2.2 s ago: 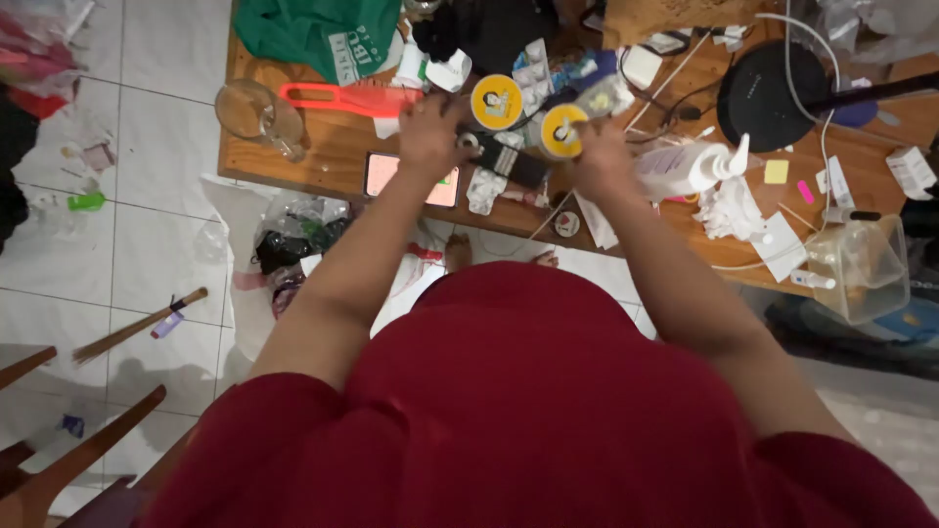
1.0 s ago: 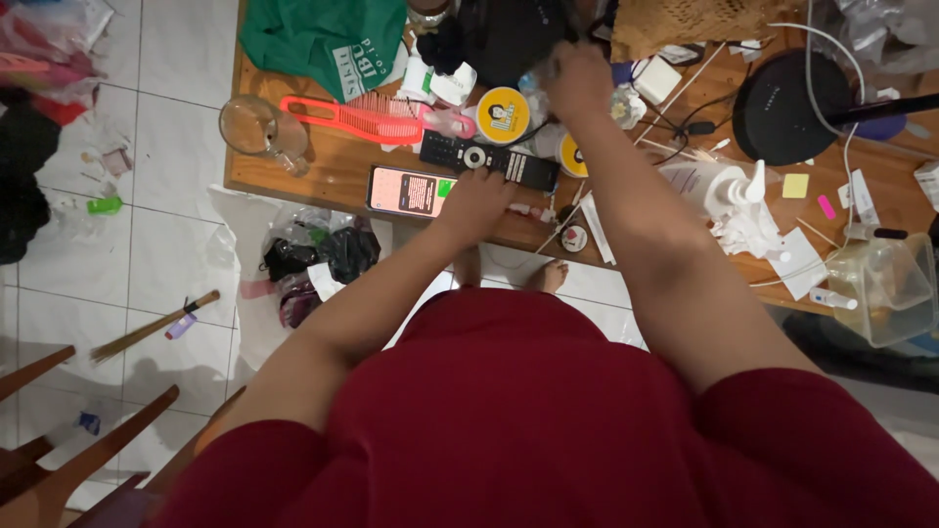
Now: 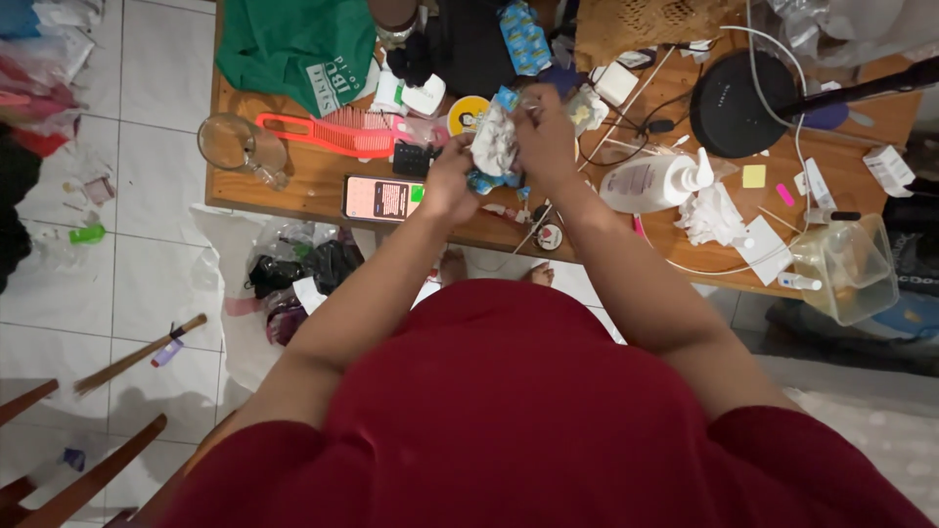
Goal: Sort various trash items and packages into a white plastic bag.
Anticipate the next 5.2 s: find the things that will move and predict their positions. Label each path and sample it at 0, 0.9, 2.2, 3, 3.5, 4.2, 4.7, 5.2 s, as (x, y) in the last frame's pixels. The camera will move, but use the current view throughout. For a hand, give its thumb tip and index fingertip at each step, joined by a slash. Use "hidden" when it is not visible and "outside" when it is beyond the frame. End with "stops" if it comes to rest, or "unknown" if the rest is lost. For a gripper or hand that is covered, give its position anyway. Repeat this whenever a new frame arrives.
jar with yellow lid: (468, 116) (468, 116) (479, 118) (588, 83) stops
bunch of blue and white wrappers: (496, 144) (448, 187) (429, 180) (432, 191) (436, 192) (488, 151) (529, 258) (474, 374)
blue patterned sachet strip: (524, 38) (537, 56) hidden hidden hidden hidden hidden hidden
white paper with green stripe: hidden hidden hidden (496, 140) (531, 92) (535, 126) (537, 191) (461, 298)
left hand: (479, 147)/(485, 131) (450, 188)/(447, 170) (436, 187)/(432, 164) (436, 195)/(435, 175) (439, 200)/(409, 162) (523, 149)/(519, 143) (539, 235)/(532, 228) (476, 338)/(465, 336)
right hand: (514, 111)/(522, 100) (550, 108)/(537, 55) (458, 146)/(503, 79) (502, 144)/(540, 110) (532, 107)/(545, 96) (575, 123)/(575, 101) (556, 159)/(565, 167) (453, 263)/(480, 268)

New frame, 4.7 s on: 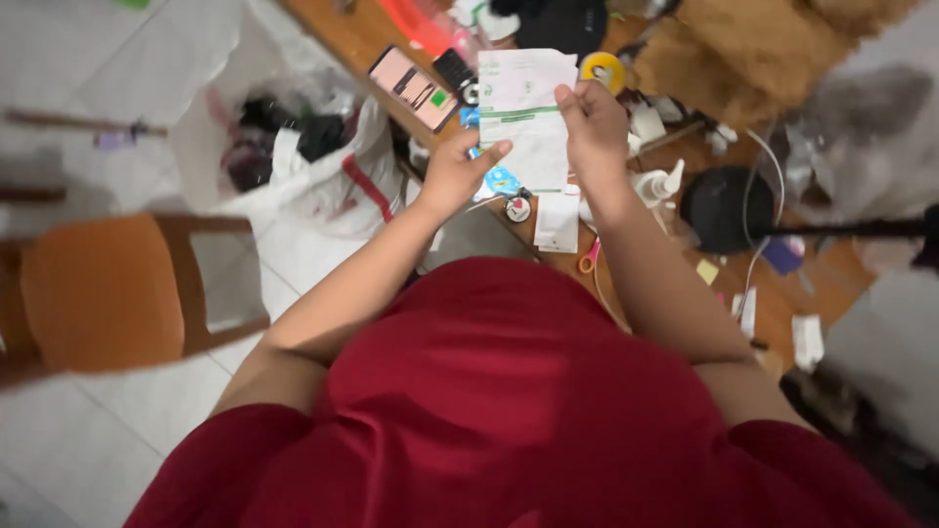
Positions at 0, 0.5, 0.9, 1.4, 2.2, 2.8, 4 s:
bunch of blue and white wrappers: (489, 164) (390, 231) (224, 282) (117, 291) (110, 220) (123, 200) outside
white paper with green stripe: (525, 119) (410, 173) (281, 234) (202, 262) (212, 217) (197, 205) hidden
white plastic sack with red print: (286, 139) (286, 139) (286, 139) (286, 139) (286, 139) (219, 186) hidden
left hand: (506, 152)/(503, 148) (405, 206)/(395, 204) (202, 265)/(238, 275) (124, 287)/(139, 290) (130, 239)/(133, 245) (141, 218)/(143, 208) outside
right hand: (556, 91)/(558, 108) (423, 133)/(442, 157) (264, 225)/(292, 213) (215, 203)/(232, 212) (160, 182)/(155, 183) (249, 167)/(246, 137) outside

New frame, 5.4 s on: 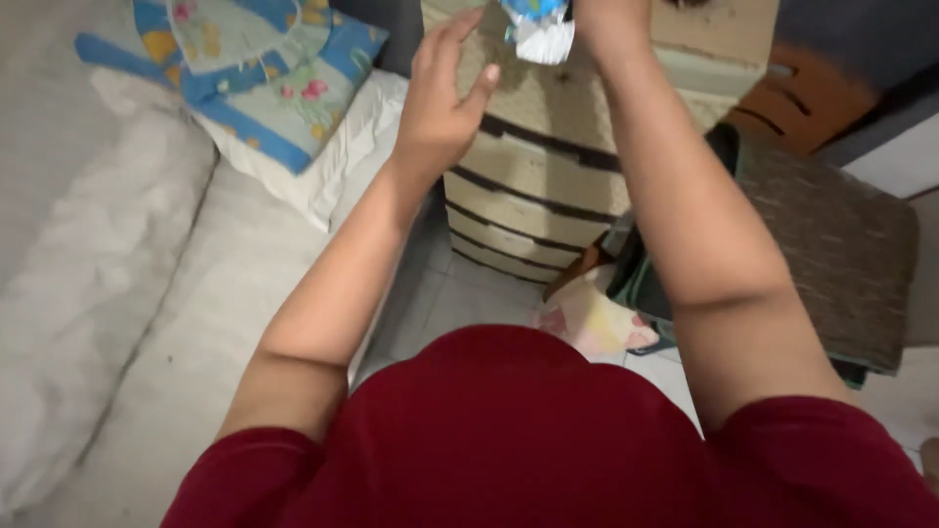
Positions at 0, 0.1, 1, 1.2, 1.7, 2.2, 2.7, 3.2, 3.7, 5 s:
bunch of blue and white wrappers: (538, 22) (534, 2) hidden hidden hidden hidden hidden hidden hidden hidden
left hand: (495, 82)/(476, 28) (503, 64)/(488, 9) (190, 344)/(140, 342) outside outside outside outside outside outside outside
right hand: outside outside (218, 286)/(215, 285) outside outside outside outside outside outside outside

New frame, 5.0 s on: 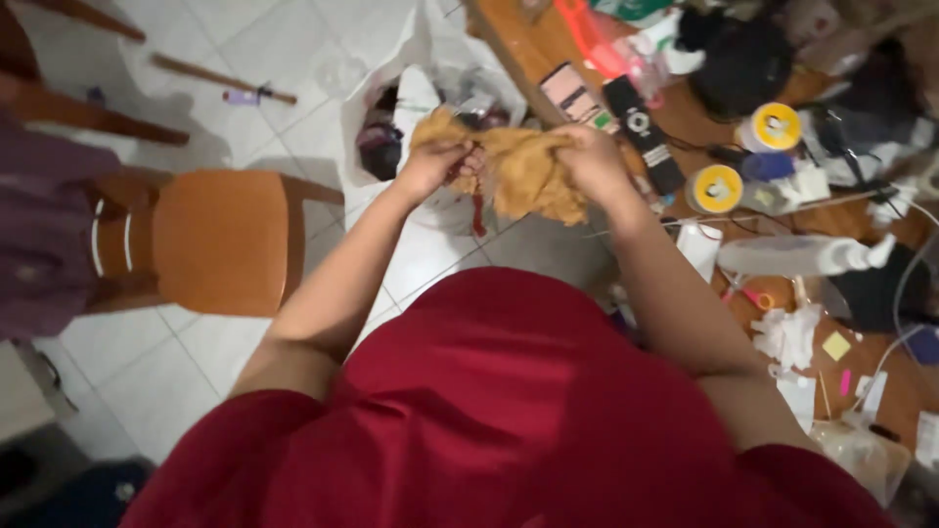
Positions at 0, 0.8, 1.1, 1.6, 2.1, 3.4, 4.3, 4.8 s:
crumpled brown packing paper: (506, 166) (423, 131) stops
white plastic sack with red print: (433, 125) (417, 145) (411, 130) (457, 107) stops
white and purple plastic package: hidden hidden hidden hidden outside outside outside (859, 37)
flattened brown cardboard box: hidden hidden hidden hidden outside outside (716, 86) (662, 64)
left hand: (465, 144)/(476, 157) (406, 229)/(413, 225) (409, 225)/(399, 206) (554, 173)/(562, 158) (740, 129)/(744, 122) (834, 95)/outside (679, 110)/(636, 53) (626, 102)/(599, 68)
right hand: (558, 151)/(546, 135) (420, 228)/(434, 227) (445, 199)/(447, 179) (570, 149)/(567, 140) outside outside outside (658, 100)/(741, 32)

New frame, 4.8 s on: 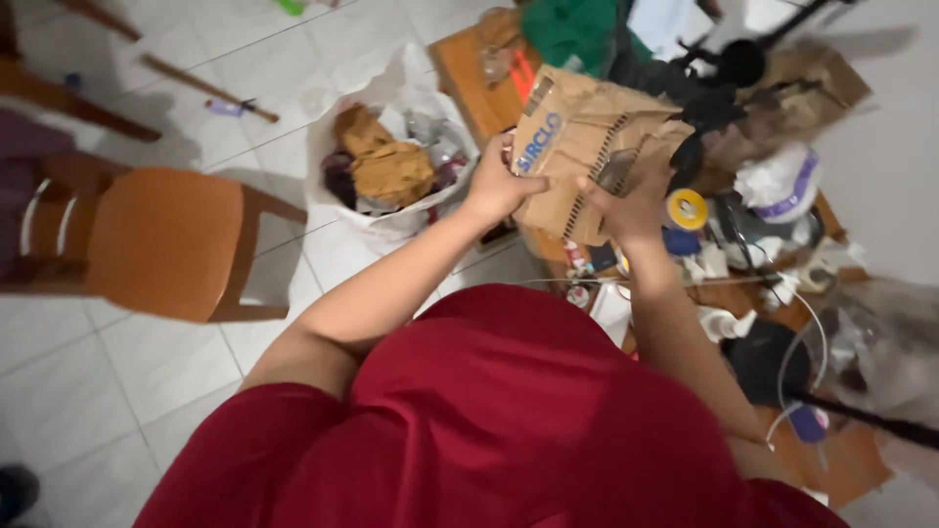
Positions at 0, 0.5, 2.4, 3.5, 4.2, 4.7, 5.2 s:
flattened brown cardboard box: (590, 153) (428, 110) (370, 135) (426, 183) (390, 199) (376, 185) (366, 193)
black plastic bag: (682, 95) (577, 70) (754, 128) (745, 227) stops
left hand: (550, 181)/(532, 144) (348, 153)/(322, 99) (302, 106)/(297, 79) (398, 135)/(379, 101) (366, 155)/(369, 155) (348, 145)/(354, 130) (341, 121)/(346, 120)
right hand: (581, 184)/(659, 141) (481, 161)/(490, 105) (729, 130)/(745, 116) (416, 127)/(418, 121) (405, 154)/(395, 143) (377, 148)/(370, 136) (354, 141)/(356, 137)

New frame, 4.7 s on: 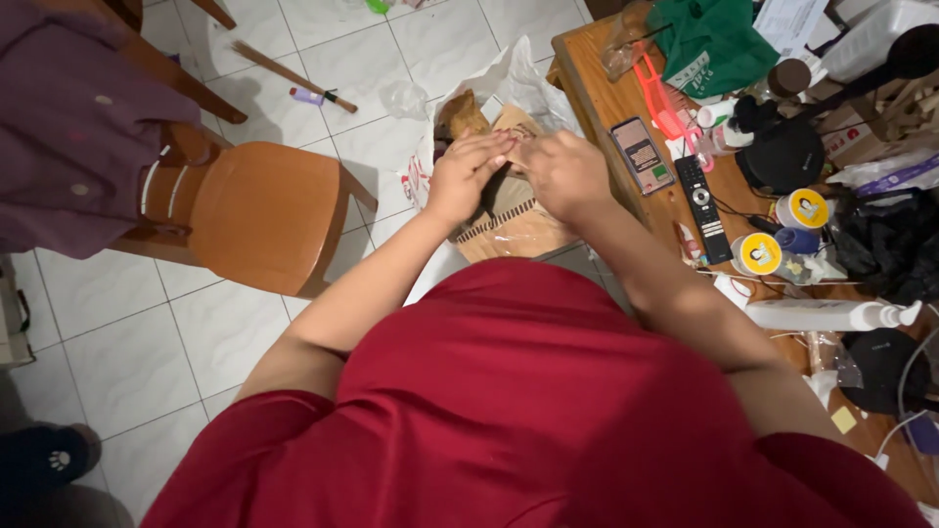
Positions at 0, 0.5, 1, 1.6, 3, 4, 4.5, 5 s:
flattened brown cardboard box: (511, 198) (489, 204) (462, 144) (510, 221) (469, 293) (499, 245) (474, 246) (472, 212)
left hand: (502, 158)/(509, 144) (486, 132)/(489, 131) (486, 127)/(486, 116) (487, 148)/(482, 149) (481, 289)/(456, 253) (487, 255)/(494, 245) (464, 249)/(460, 240) (461, 216)/(443, 220)
right hand: (530, 164)/(523, 151) (502, 154)/(505, 150) (510, 141)/(538, 93) (539, 170)/(527, 137) (507, 254)/(492, 243) (497, 195)/(509, 189) (457, 180)/(474, 169) (489, 247)/(504, 194)

